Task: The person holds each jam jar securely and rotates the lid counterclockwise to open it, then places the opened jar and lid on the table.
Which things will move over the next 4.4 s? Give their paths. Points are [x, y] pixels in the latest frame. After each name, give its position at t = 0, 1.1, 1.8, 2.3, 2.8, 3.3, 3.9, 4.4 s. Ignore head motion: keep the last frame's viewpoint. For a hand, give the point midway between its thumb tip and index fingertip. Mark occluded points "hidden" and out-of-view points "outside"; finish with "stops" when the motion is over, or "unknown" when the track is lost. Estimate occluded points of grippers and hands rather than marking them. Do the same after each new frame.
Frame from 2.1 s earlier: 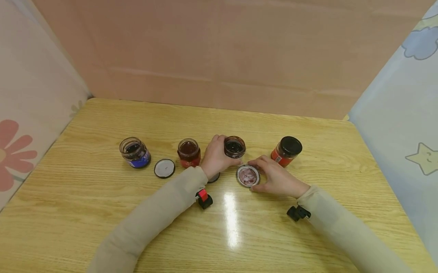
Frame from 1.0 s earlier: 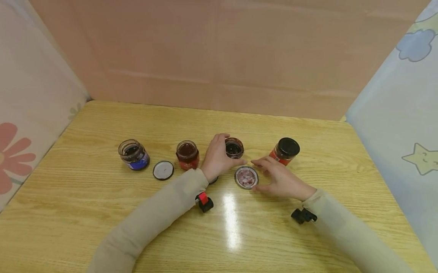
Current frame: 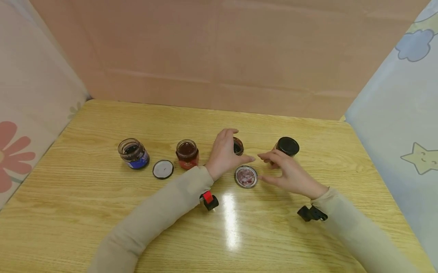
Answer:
left hand: [250, 144] [274, 149] [281, 155] [285, 154] [290, 154] [289, 156] [286, 158] [285, 158]
right hand: [264, 168] [293, 159] [303, 149] [300, 146] [299, 147] [296, 148] [291, 149] [288, 148]

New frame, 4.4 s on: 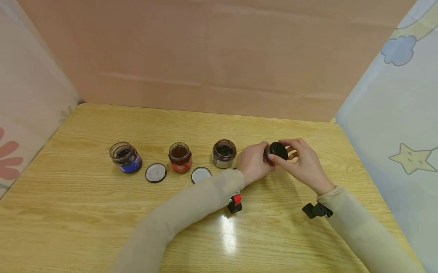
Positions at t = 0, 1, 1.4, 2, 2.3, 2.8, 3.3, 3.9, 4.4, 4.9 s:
black jar lid with clean white underside: [278, 151] [277, 154] [277, 155] [277, 156] [278, 157] [278, 162] [277, 159] [276, 155] stops
left hand: [278, 160] [275, 165] [275, 165] [277, 165] [278, 167] [276, 173] [275, 170] stops
right hand: [280, 150] [278, 154] [278, 156] [277, 157] [278, 158] [276, 163] [275, 160] [280, 149] [278, 154] [277, 156]

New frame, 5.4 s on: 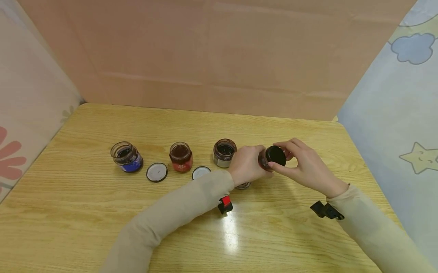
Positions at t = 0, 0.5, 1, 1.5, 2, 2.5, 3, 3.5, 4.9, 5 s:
black jar lid with clean white underside: [276, 156] [276, 156] [280, 151] [286, 148] [289, 151] [290, 154] [291, 158] [291, 160] [283, 174] [283, 175]
left hand: [275, 166] [274, 166] [275, 163] [274, 159] [273, 159] [274, 158] [275, 157] [276, 155] stops
right hand: [276, 157] [277, 157] [284, 152] [291, 150] [294, 152] [294, 157] [294, 160] [294, 162] [287, 176] [287, 177]

